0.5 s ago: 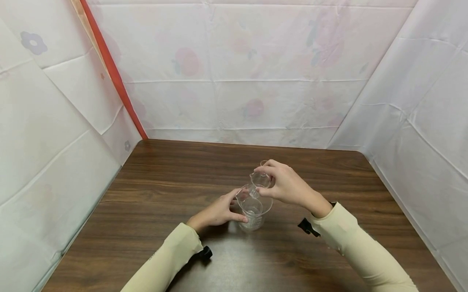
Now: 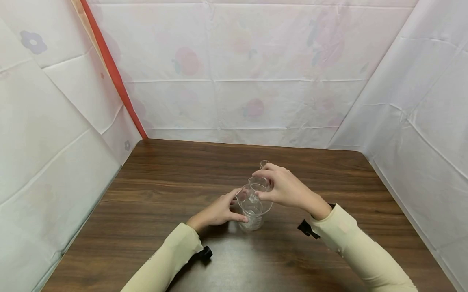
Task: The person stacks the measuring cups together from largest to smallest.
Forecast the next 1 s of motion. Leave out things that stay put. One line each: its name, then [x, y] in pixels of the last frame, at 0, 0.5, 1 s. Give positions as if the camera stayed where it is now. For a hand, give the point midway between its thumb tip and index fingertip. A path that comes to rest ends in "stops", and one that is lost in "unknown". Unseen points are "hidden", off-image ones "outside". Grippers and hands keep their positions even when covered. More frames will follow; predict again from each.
medium clear glass beaker: [257, 186] [256, 192] [255, 196]

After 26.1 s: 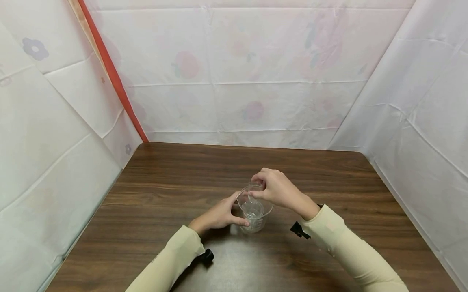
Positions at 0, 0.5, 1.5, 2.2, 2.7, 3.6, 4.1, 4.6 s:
smallest clear glass beaker: [255, 191] [255, 195] [253, 205] [253, 207] [253, 208] [252, 211] stops
right hand: [245, 191] [244, 195] [242, 203] [241, 204] [240, 206] stops

